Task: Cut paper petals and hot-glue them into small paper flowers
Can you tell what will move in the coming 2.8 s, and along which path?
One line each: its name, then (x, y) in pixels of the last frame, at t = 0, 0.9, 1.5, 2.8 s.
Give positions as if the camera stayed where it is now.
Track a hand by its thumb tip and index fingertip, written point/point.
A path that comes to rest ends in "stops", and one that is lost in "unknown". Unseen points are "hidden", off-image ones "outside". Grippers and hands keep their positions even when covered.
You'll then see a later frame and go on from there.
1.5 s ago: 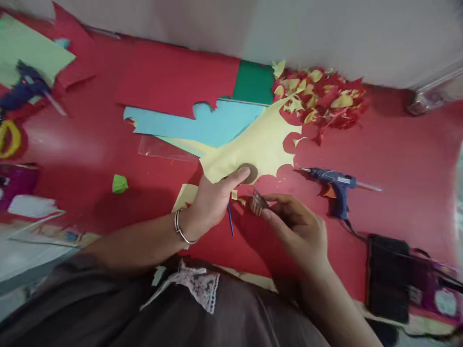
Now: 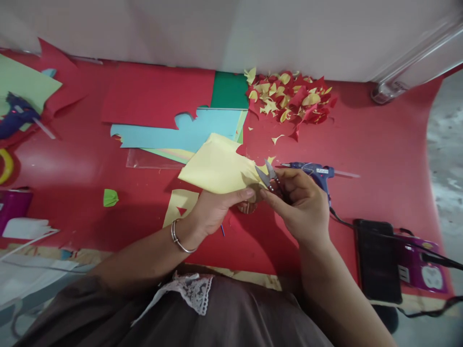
large yellow paper sheet with scalloped edge: (219, 168) (203, 183) (203, 190) (200, 192)
thread snips: (270, 178) (264, 189) (262, 188) (257, 185)
small cardboard disc: (253, 193) (248, 177) (247, 179) (243, 179)
left hand: (258, 190)/(253, 185) (250, 174)/(244, 185) (246, 180)/(242, 185) (241, 177)/(239, 188)
right hand: (261, 191)/(270, 179) (261, 193)/(256, 193) (263, 195)/(254, 198) (260, 191)/(250, 200)

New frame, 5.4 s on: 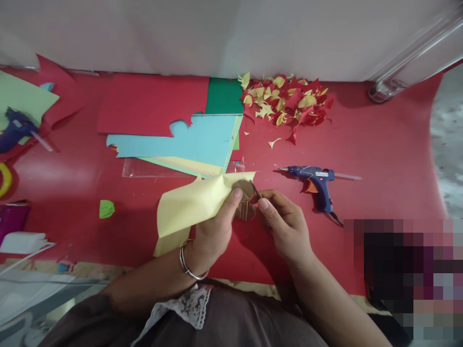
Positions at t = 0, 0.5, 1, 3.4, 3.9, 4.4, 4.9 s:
large yellow paper sheet with scalloped edge: (197, 200) (195, 198) (202, 197) (209, 160) (218, 161) (227, 162) (237, 163)
thread snips: (258, 193) (260, 193) (260, 194) (263, 196) (268, 201) stops
small cardboard disc: (243, 190) (242, 189) (247, 192) (237, 191) (240, 196) (243, 202) (246, 208)
left hand: (242, 191)/(241, 187) (240, 189)/(238, 191) (244, 191)/(242, 199) (241, 192)/(239, 170) unknown
right hand: (259, 199)/(252, 208) (262, 200)/(255, 208) (264, 200)/(255, 210) (261, 205)/(263, 206) (252, 207)/(263, 203) stops

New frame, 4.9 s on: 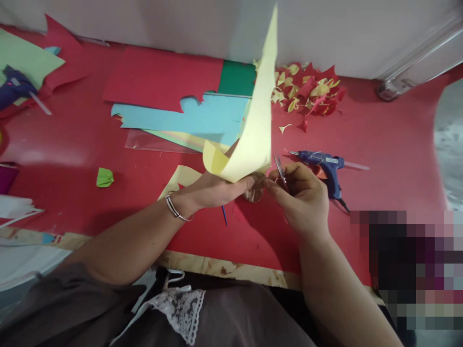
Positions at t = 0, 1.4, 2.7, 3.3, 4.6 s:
large yellow paper sheet with scalloped edge: (253, 130) (238, 120) (238, 128) (268, 145) (263, 141)
thread snips: (281, 173) (266, 169) (268, 168) (272, 169) (268, 170)
small cardboard disc: (258, 180) (247, 155) (250, 157) (258, 164) (253, 164)
left hand: (265, 183)/(260, 190) (254, 154)/(242, 165) (258, 153)/(245, 168) (272, 163)/(247, 172) (260, 167)/(238, 172)
right hand: (264, 182)/(275, 179) (268, 171)/(268, 192) (273, 168)/(265, 186) (275, 167)/(272, 188) (270, 173)/(267, 190)

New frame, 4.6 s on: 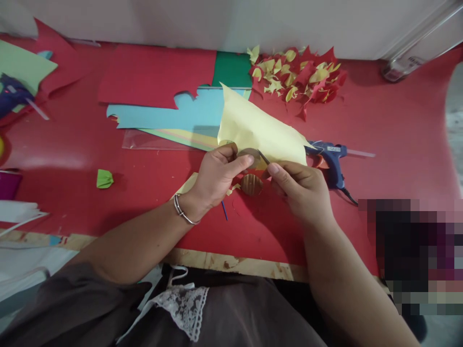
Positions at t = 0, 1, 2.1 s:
large yellow paper sheet with scalloped edge: (259, 132) (264, 124) (279, 111)
left hand: (258, 159)/(235, 166) (263, 162)/(240, 170) (258, 161)/(251, 163)

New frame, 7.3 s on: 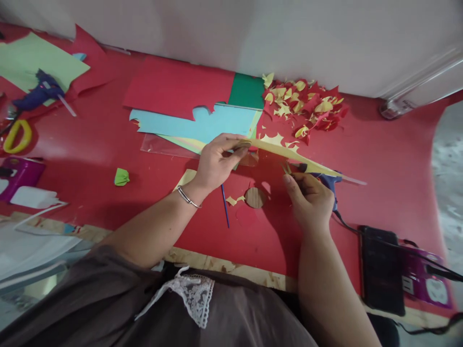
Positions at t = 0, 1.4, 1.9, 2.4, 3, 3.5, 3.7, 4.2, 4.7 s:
large yellow paper sheet with scalloped edge: (284, 154) (243, 119) stops
thread snips: (289, 172) (276, 187) (276, 188) (276, 187) (280, 193) (283, 198) stops
small cardboard disc: (242, 146) (239, 173) (232, 182) stops
larger corrugated cardboard disc: (255, 198) (255, 198) (255, 198) (255, 198) (255, 198) (255, 198) (255, 198) (257, 198) (210, 196)
red paper circle: (245, 215) (245, 215) (245, 215) (234, 197) (222, 177) hidden hidden hidden hidden
left hand: (245, 148)/(248, 146) (241, 179)/(247, 171) (235, 185)/(242, 182) (244, 210)/(242, 209) (219, 182)/(231, 174) (242, 170)/(247, 166) (243, 164)/(243, 165) (256, 198)/(257, 186) (208, 196)/(209, 192)
right hand: (284, 176)/(286, 181) (274, 192)/(282, 192) (275, 192)/(282, 192) (275, 192)/(282, 192) (279, 197)/(286, 198) (282, 201)/(287, 200) stops

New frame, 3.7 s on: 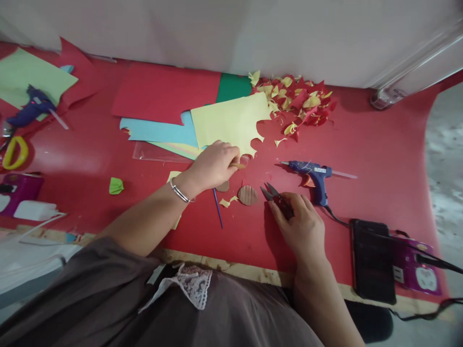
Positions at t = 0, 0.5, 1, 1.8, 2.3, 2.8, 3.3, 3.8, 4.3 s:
thread snips: (274, 197) (274, 197) (276, 197) (275, 196) (276, 195) (307, 191) (327, 191) (322, 188) (318, 188)
larger corrugated cardboard disc: (247, 195) (249, 198) (203, 199) (255, 171) (259, 158) (260, 254) (295, 218) (257, 189) (272, 157)
left hand: (233, 166)/(232, 167) (247, 199)/(247, 187) (199, 200)/(200, 197) (252, 166)/(252, 166) (253, 156)/(256, 153) (253, 245)/(254, 249) (291, 218)/(285, 216) (254, 187)/(250, 184) (263, 155)/(263, 155)
right hand: (273, 201)/(279, 199) (273, 201)/(279, 200) (273, 200)/(279, 200) (274, 199)/(280, 199) (273, 200)/(280, 199) (299, 196)/(308, 196) (318, 195)/(325, 199) (314, 196)/(322, 200) (309, 195)/(318, 198)

